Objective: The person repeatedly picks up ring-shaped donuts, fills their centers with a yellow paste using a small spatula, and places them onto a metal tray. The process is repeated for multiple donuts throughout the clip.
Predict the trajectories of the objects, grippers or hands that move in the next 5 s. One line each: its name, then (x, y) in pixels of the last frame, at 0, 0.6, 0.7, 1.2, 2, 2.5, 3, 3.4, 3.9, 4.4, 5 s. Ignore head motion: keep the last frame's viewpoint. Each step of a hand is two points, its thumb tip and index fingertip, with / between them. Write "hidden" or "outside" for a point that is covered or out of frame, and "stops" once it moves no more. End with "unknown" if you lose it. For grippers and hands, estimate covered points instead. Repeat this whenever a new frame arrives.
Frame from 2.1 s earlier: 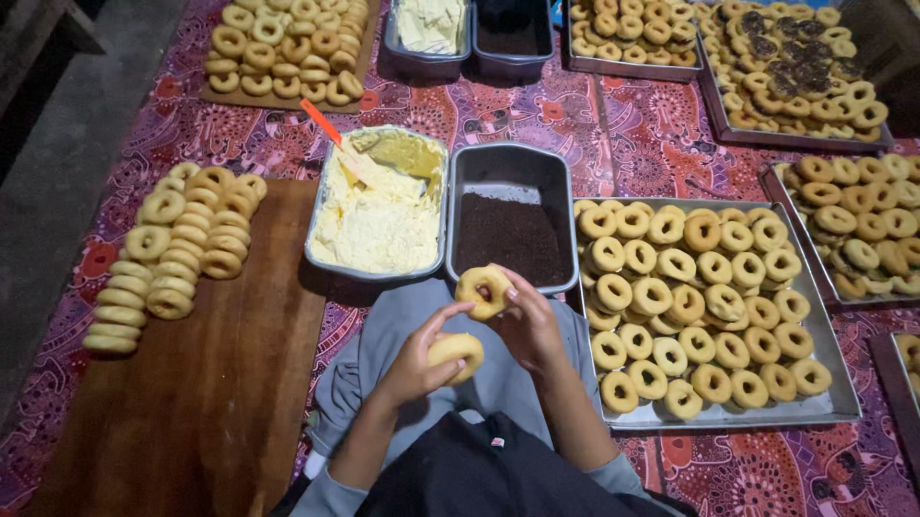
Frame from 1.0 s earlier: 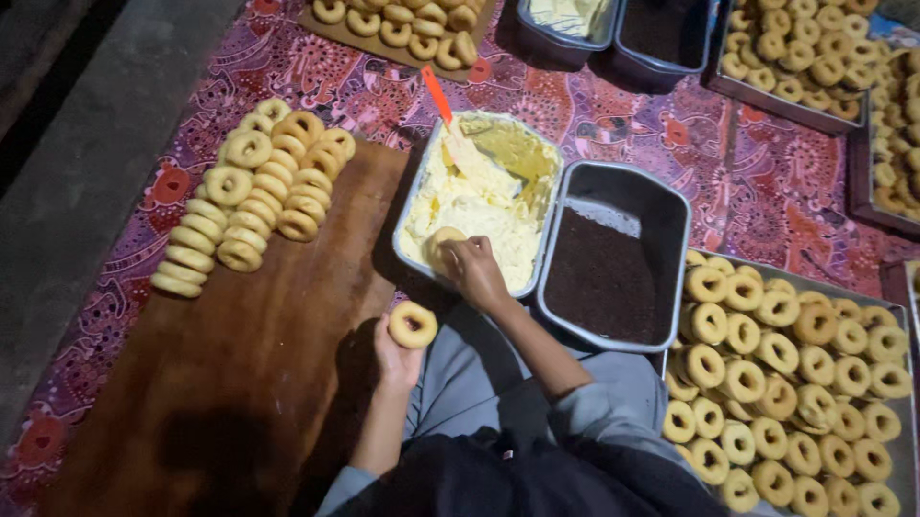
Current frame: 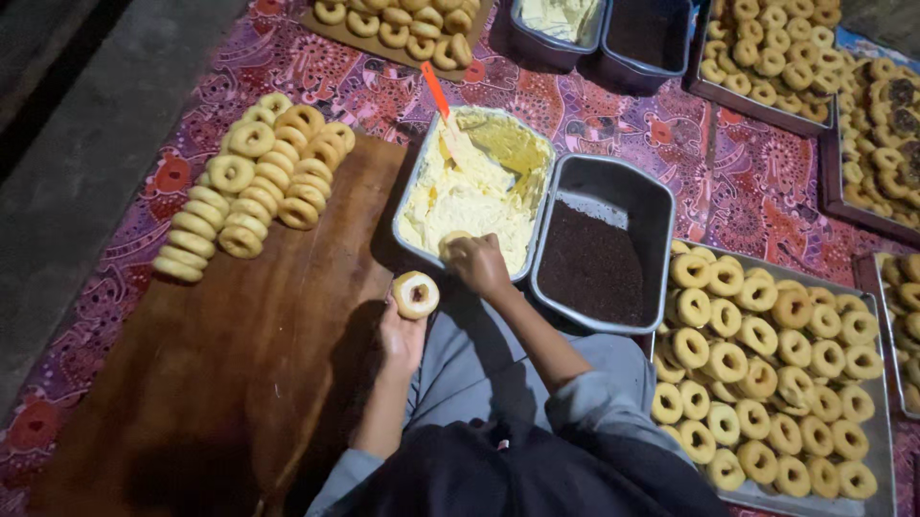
golden ring donut: (456, 246) (535, 304) (591, 289) (633, 306) (685, 320) (860, 426) hidden hidden hidden hidden hidden
pale ring donut: (415, 294) (501, 325) (520, 326) (580, 280) (693, 315) (860, 417) (825, 406) stops
golden ring donut: hidden hidden hidden hidden hidden hidden hidden (304, 205) (390, 300) (412, 314) (412, 299)
golden ring donut: (298, 214) (298, 214) (298, 214) (298, 214) (298, 214) (298, 214) (298, 214) (305, 212) (401, 291) (432, 298) (452, 252)
left hand: (388, 300)/(401, 284) (486, 320)/(504, 313) (504, 322)/(520, 317) (587, 288)/(584, 281) (605, 295)/(592, 278) (445, 312)/(421, 305) (335, 307)/(301, 311) (325, 208)/(287, 184) (371, 290)/(368, 284) (397, 291)/(410, 291) (384, 284)/(404, 281)
right hand: (449, 258)/(446, 246) (533, 329)/(542, 310) (592, 304)/(600, 290) (656, 312)/(642, 302) (712, 328)/(705, 316) (883, 414)/(879, 413) (815, 433)/(822, 436) (732, 432)/(742, 437) (494, 322)/(501, 304) (437, 314)/(437, 297) (440, 278)/(442, 268)

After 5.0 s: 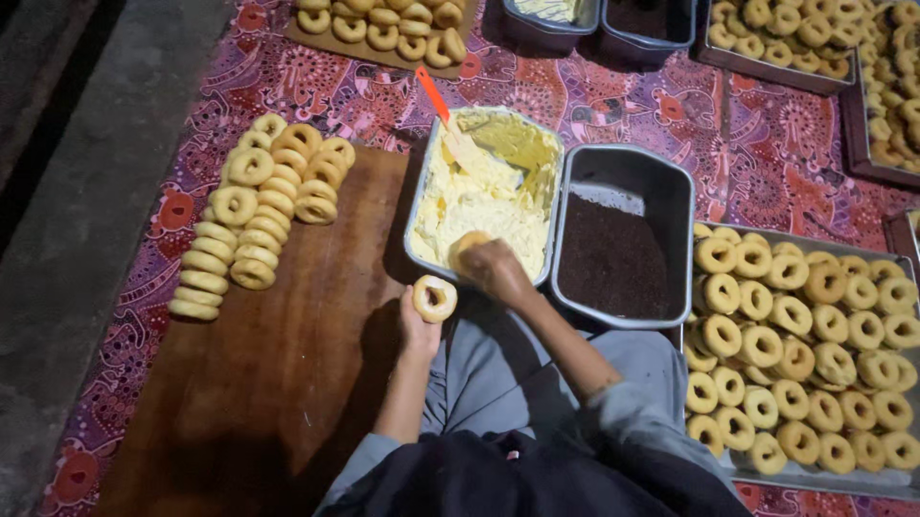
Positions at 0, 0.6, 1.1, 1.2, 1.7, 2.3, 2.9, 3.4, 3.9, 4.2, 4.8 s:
golden ring donut: (434, 297) (480, 288) (600, 229) (596, 222) (636, 248) outside (898, 380) stops
golden ring donut: (473, 250) (501, 274) (634, 271) (631, 276) (613, 261) outside hidden hidden hidden hidden hidden
bunch of pale ring donuts: (213, 281) (213, 281) (213, 281) (213, 281) (213, 281) (213, 281) (213, 281) (205, 270) (286, 317) (292, 315) hidden
pile of plain ring donuts: (273, 184) (273, 184) (273, 184) (273, 184) (273, 184) (273, 184) (273, 184) (273, 184) (273, 184) (257, 168) (271, 194)
left hand: (405, 286)/(424, 279) (467, 284)/(485, 274) (609, 237)/(604, 231) (600, 228)/(603, 222) (613, 248)/(624, 243) (516, 287)/(499, 265) (328, 352)/(288, 364) (233, 234)/(180, 226) (336, 315)/(299, 274) (267, 163)/(224, 142) (293, 159)/(260, 141)
right hand: (464, 277)/(464, 267) (517, 295)/(517, 277) (665, 274)/(655, 260) (665, 279)/(656, 264) (664, 257)/(678, 244) outside outside (689, 320)/(722, 319) (507, 342)/(516, 323) (458, 353)/(461, 333) (463, 358)/(464, 345)

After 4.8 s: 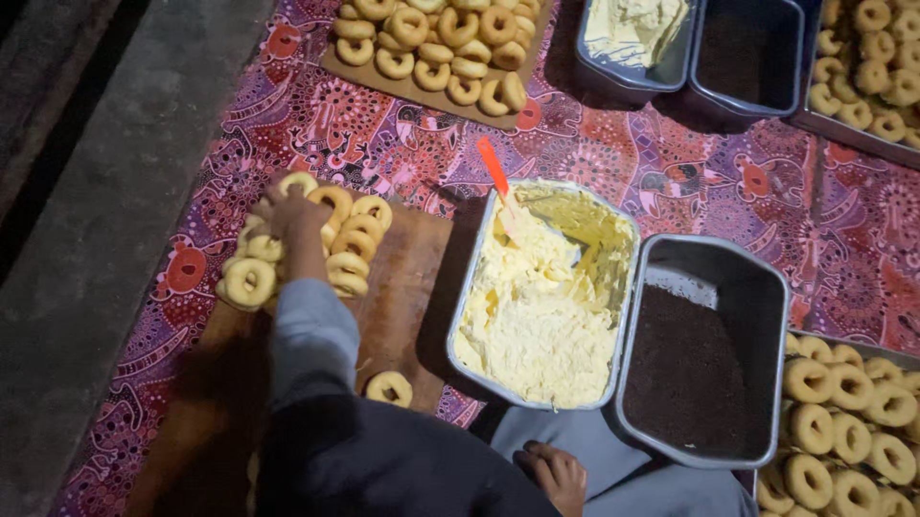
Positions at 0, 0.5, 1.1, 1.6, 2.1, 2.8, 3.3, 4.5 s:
pile of plain ring donuts: (302, 244) (274, 392) (260, 381) stops
golden ring donut: (371, 214) (371, 214) (359, 214) (362, 310) (584, 510) (468, 401) (490, 375) (736, 390)
golden ring donut: (361, 230) (361, 230) (350, 234) (363, 326) (516, 498) (442, 375) (459, 384) (647, 355)
left hand: (332, 209)/(294, 185) (344, 328)/(303, 307) (375, 236)/(359, 216) (391, 314)/(377, 298) (480, 466)/(506, 450) (424, 372)/(447, 352) (430, 381)/(450, 357) (624, 347)/(637, 346)
right hand: (520, 466)/(523, 453) (515, 476)/(517, 459) (505, 459)/(506, 446) (526, 457)/(522, 444) (572, 498)/(570, 463) (484, 395)/(480, 384) (486, 395)/(479, 383) (720, 401)/(724, 384)

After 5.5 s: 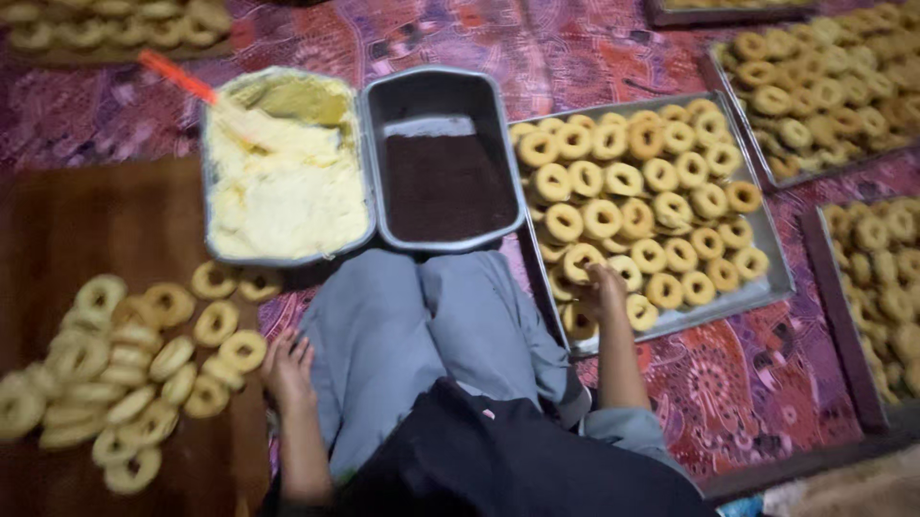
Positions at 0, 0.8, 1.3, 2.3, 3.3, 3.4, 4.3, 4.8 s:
golden ring donut: (214, 280) (205, 278) (328, 321) (237, 275) (303, 265) (363, 226) (450, 191) (638, 257)
golden ring donut: (259, 283) (255, 285) (304, 319) (263, 302) (319, 287) (352, 266) (444, 207) (635, 269)
left hand: (283, 337)/(288, 327) (252, 289)/(205, 275) (317, 325)/(308, 307) (234, 302)/(253, 282) (292, 279)/(314, 262) (323, 264)/(344, 250) (430, 200)/(444, 191) (331, 304)/(321, 294)
right hand: (592, 265)/(590, 265) (420, 307)/(424, 273) (349, 311)/(345, 297) (268, 286)/(248, 274) (336, 266)/(324, 251) (379, 243)/(375, 229) (468, 193)/(477, 174) (643, 256)/(640, 258)

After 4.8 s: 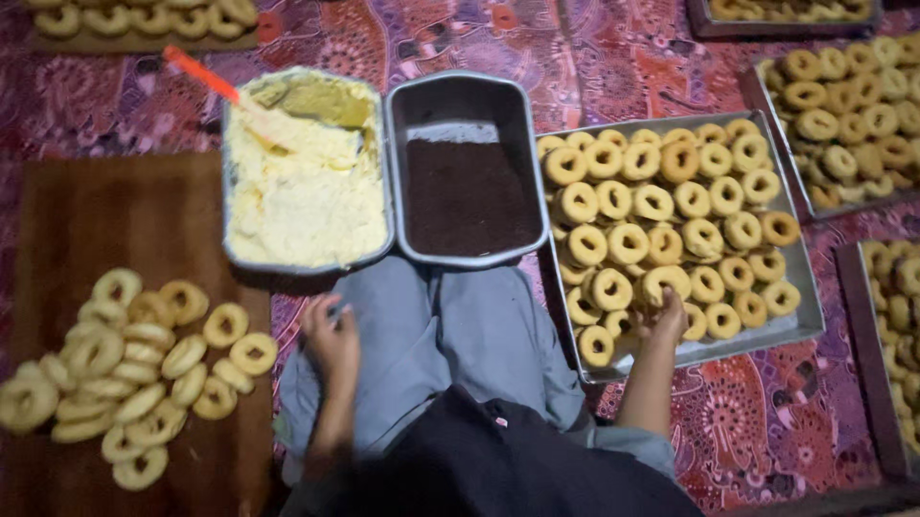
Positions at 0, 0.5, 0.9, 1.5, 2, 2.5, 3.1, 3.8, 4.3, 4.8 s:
golden ring donut: (666, 284) (640, 284) stops
pale ring donut: (253, 353) (245, 349) (323, 334) (281, 274) (289, 239) (361, 240) (484, 200) (688, 267) (668, 273) (671, 275)
pale ring donut: (233, 376) (216, 372) (315, 366) (285, 325) (286, 299) (346, 270) (454, 209) (684, 280) hidden hidden
golden ring donut: (213, 398) (213, 398) (213, 398) (213, 398) (213, 398) (213, 398) (213, 398) (213, 398) (199, 400) (306, 334)
pale ring donut: hidden hidden (181, 384) (181, 384) (181, 384) (181, 384) (181, 384) (181, 384) (181, 384) (310, 368)
left hand: (349, 312)/(339, 301) (271, 364)/(238, 354) (326, 362)/(324, 340) (266, 319)/(285, 301) (266, 306)/(283, 284) (328, 270)/(348, 254) (443, 210)/(452, 210) (415, 247)/(412, 235) (232, 390)/(192, 403) (297, 356)/(306, 337)
right hand: (671, 284)/(668, 285) (627, 278)/(657, 279) (385, 334)/(373, 305) (296, 293)/(285, 282) (291, 270)/(282, 260) (379, 259)/(377, 245) (496, 216)/(496, 196) (691, 268)/(686, 264) (675, 260)/(679, 272) (419, 305)/(422, 273)

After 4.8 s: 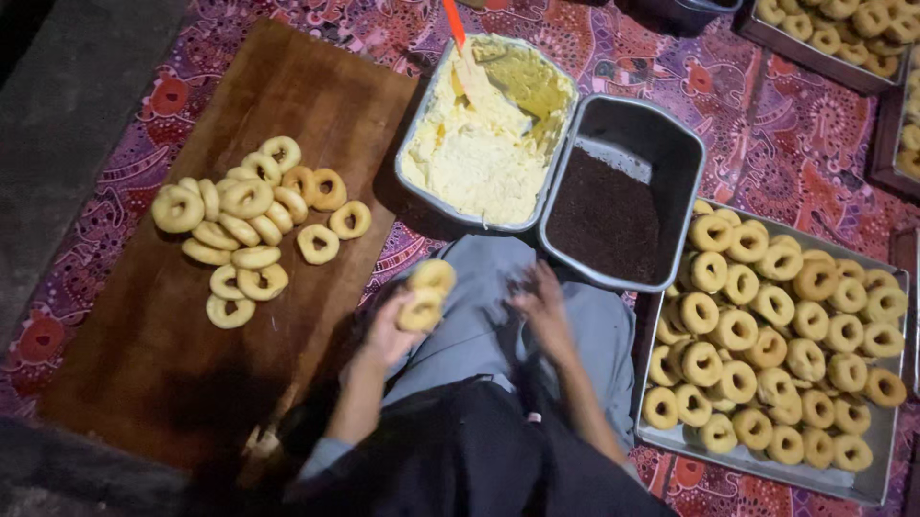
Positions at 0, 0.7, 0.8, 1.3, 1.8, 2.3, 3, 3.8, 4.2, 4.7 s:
golden ring donut: (431, 279) (436, 184) (446, 183) (420, 221) (612, 252) (631, 229) (836, 387) hidden hidden hidden
pale ring donut: (418, 310) (409, 245) (407, 235) (416, 240) (584, 231) (597, 242) (826, 394) hidden hidden hidden
left hand: (406, 294)/(416, 281) (385, 235)/(403, 230) (384, 227)/(403, 224) (395, 224)/(419, 215) (580, 232)/(579, 228) (586, 228)/(602, 227) (515, 270)/(510, 264) (495, 263)/(461, 241) (500, 262)/(463, 244) (501, 256)/(473, 245)
right hand: (531, 301)/(542, 274) (432, 213)/(429, 197) (435, 210)/(434, 194) (443, 230)/(440, 215) (613, 252)/(616, 242) (632, 252)/(642, 233) (840, 391)/(840, 394) (759, 281)/(780, 280) (586, 189)/(590, 188) (601, 219)/(610, 214)

